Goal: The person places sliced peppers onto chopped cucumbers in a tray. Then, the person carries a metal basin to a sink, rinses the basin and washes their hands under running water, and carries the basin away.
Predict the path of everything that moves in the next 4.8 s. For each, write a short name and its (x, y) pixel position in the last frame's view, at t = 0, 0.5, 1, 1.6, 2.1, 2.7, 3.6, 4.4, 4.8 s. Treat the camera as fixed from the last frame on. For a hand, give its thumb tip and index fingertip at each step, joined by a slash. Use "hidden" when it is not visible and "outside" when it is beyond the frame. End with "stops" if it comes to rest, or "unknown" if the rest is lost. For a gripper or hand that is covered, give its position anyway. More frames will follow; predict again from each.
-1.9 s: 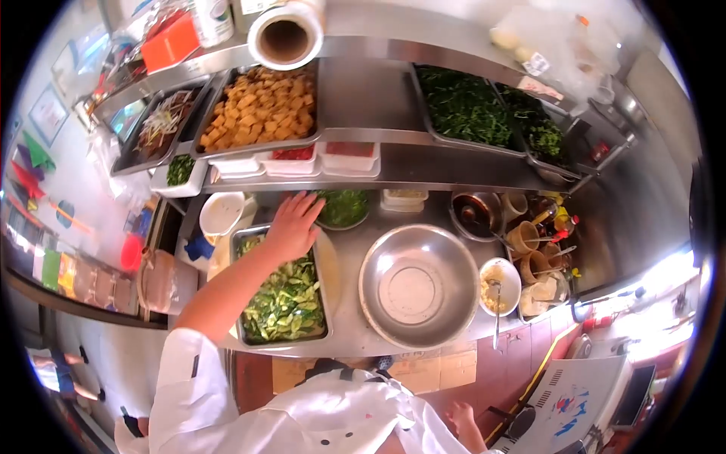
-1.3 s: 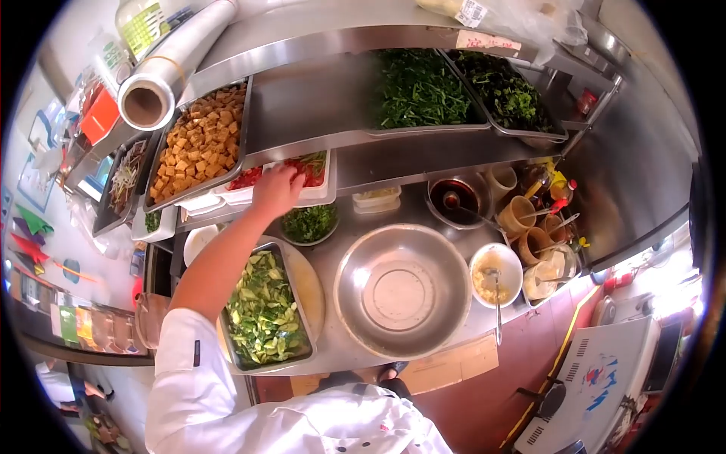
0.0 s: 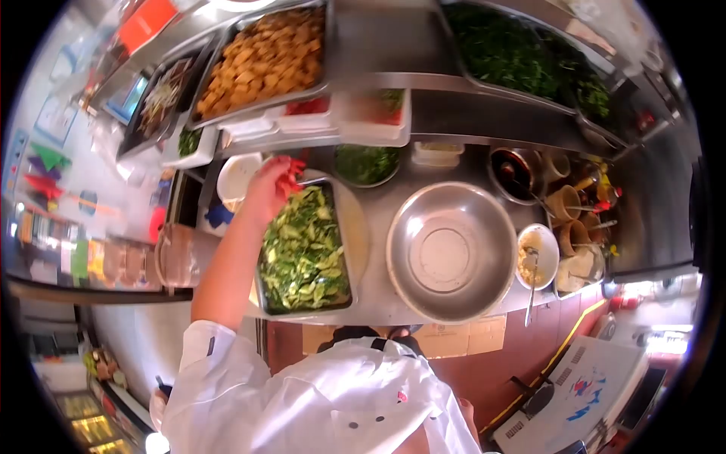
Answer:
handful of red pepper slices: (294, 171) (288, 264) (287, 251) (291, 261) stops
handful of green pepper slices: hidden hidden hidden hidden hidden hidden (374, 99) (277, 250) (275, 249)
left hand: (288, 166)/(294, 164) (278, 258)/(276, 244) (272, 236)/(276, 228) (375, 129)/(375, 106) (392, 75)/(378, 68) (356, 63)/(350, 62) (372, 80)/(372, 77) (275, 248)/(276, 242) (278, 256)/(278, 250)
right hand: (458, 397)/(457, 398) (475, 374)/(473, 376) (466, 383)/(464, 384) (467, 392)/(465, 391) (436, 427)/(435, 428) (454, 413)/(451, 413) (425, 431)/(425, 431) (487, 368)/(486, 370) (468, 383)/(467, 384)

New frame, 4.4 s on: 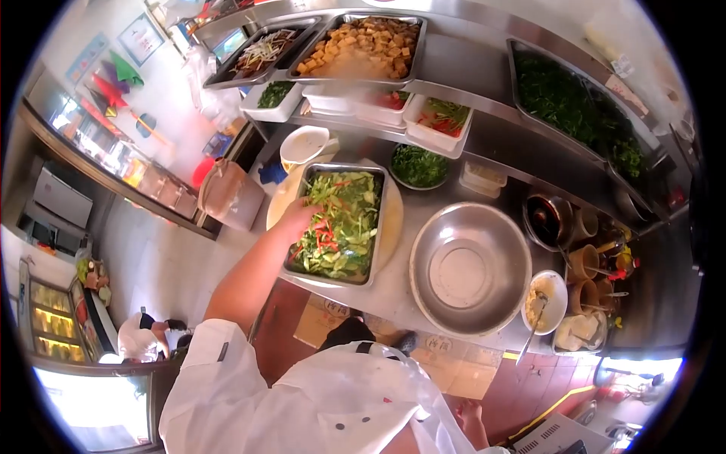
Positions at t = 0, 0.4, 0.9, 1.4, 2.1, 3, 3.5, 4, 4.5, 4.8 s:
large steel basin: (470, 270) (470, 270) (470, 270) (470, 270) (470, 270) (463, 283) outside hidden hidden hidden
handful of green pepper slices: (321, 207) (319, 206) (331, 183) (315, 229) (331, 197) hidden hidden hidden hidden hidden
left hand: (320, 204)/(322, 201) (319, 213)/(320, 210) (326, 187)/(330, 182) (314, 235)/(319, 230) (316, 194)/(321, 187) (410, 277)/(411, 273) outside unknown
right hand: (465, 400)/(463, 401) (441, 409)/(440, 410) (405, 424)/(406, 426) (403, 407)/(404, 408) (394, 426)/(394, 427) outside outside outside outside unknown

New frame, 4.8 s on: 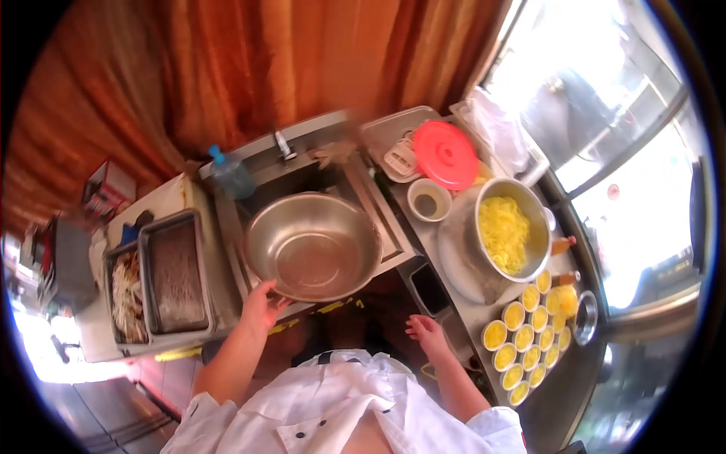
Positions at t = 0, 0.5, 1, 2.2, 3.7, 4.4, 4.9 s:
large steel basin: (312, 247) (392, 254) (527, 409) outside (636, 402) hidden hidden
left hand: (273, 281)/(276, 278) (322, 280)/(328, 274) (454, 425)/(470, 405) outside (638, 394)/(636, 393) unknown
right hand: (414, 320)/(410, 318) (419, 359)/(414, 354) outside outside (617, 434)/(615, 435) (607, 431)/(605, 431) (611, 436)/(610, 436)

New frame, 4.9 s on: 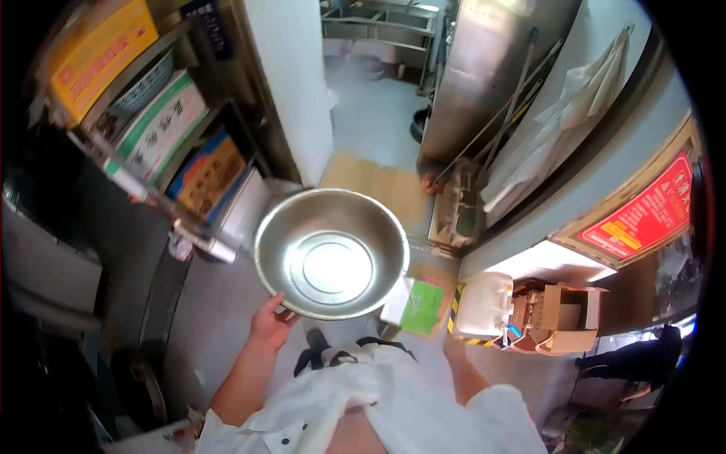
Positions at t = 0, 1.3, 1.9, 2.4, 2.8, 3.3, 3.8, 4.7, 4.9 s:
large steel basin: (331, 254) (384, 48) (369, 16) (388, 4) (390, 6) outside outside (397, 7) (393, 5)
green plastic basin: hidden (355, 21) (355, 21) (355, 21) (355, 21) (355, 29) (353, 14) (334, 10) (331, 14)
left hand: (280, 295)/(286, 291) (369, 37)/(370, 42) (357, 6)/(357, 10) (374, 0)/(376, 3) (366, 3)/(367, 6) (344, 27)/(343, 30) (347, 7)/(346, 7) (326, 11)/(325, 12) (329, 18)/(328, 20)
right hand: (442, 346)/(444, 345) (420, 94)/(418, 96) (400, 19)/(398, 24) (392, 1)/(392, 4) (393, 3)/(393, 5) outside outside (401, 5)/(400, 7) (397, 3)/(396, 5)

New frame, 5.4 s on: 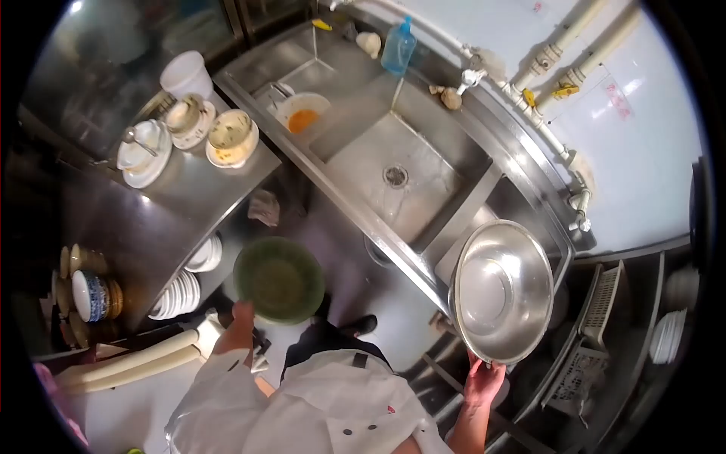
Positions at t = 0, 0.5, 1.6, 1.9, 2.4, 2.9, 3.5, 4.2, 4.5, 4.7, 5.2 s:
large steel basin: (500, 292) (494, 313) (415, 163) (402, 166) (410, 166) stops
left hand: (252, 299)/(252, 302) (365, 283)/(360, 280) (325, 174)/(323, 172) (442, 91)/(446, 74) (472, 79)/(470, 72) (444, 88)/(441, 100) (454, 155)/(450, 158) (429, 124)/(428, 138) (424, 129)/(428, 140) (422, 131)/(427, 141) (445, 154)/(438, 159)
right hand: (497, 359)/(495, 349) (476, 383)/(477, 366) (437, 199)/(434, 197) (414, 190)/(411, 191) (436, 174)/(426, 181) (438, 128)/(432, 125) (456, 147)/(442, 140) (409, 144)/(408, 145) (416, 131)/(412, 133) (416, 128)/(410, 133) (446, 162)/(440, 149)

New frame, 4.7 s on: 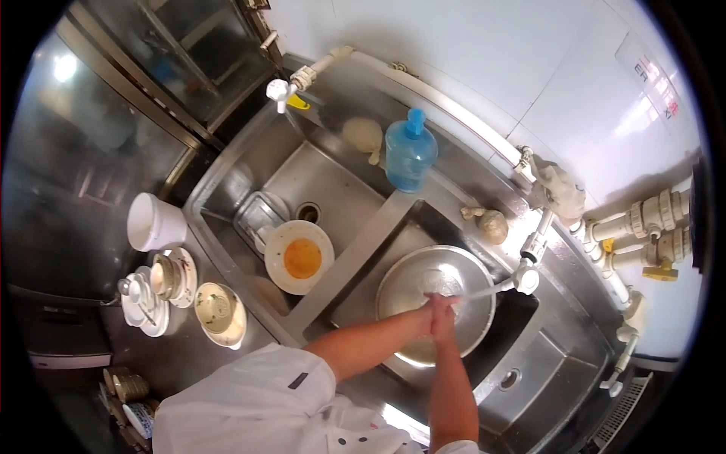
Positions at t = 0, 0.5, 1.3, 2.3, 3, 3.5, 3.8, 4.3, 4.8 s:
left hand: (449, 284)/(454, 295) (479, 301)/(469, 303) (383, 133)/(388, 148) (421, 110)/(425, 131) (457, 323)/(468, 300) (436, 308)/(454, 306) (436, 317)/(454, 314) (432, 342)/(448, 346) (436, 416)/(441, 408)
right hand: (438, 294)/(431, 292) (477, 321)/(471, 305) (442, 307)/(443, 308) (414, 331)/(414, 328) (482, 313)/(455, 280) (443, 310)/(437, 288) (457, 318)/(445, 296) (394, 349)/(419, 335) (402, 349)/(401, 346)

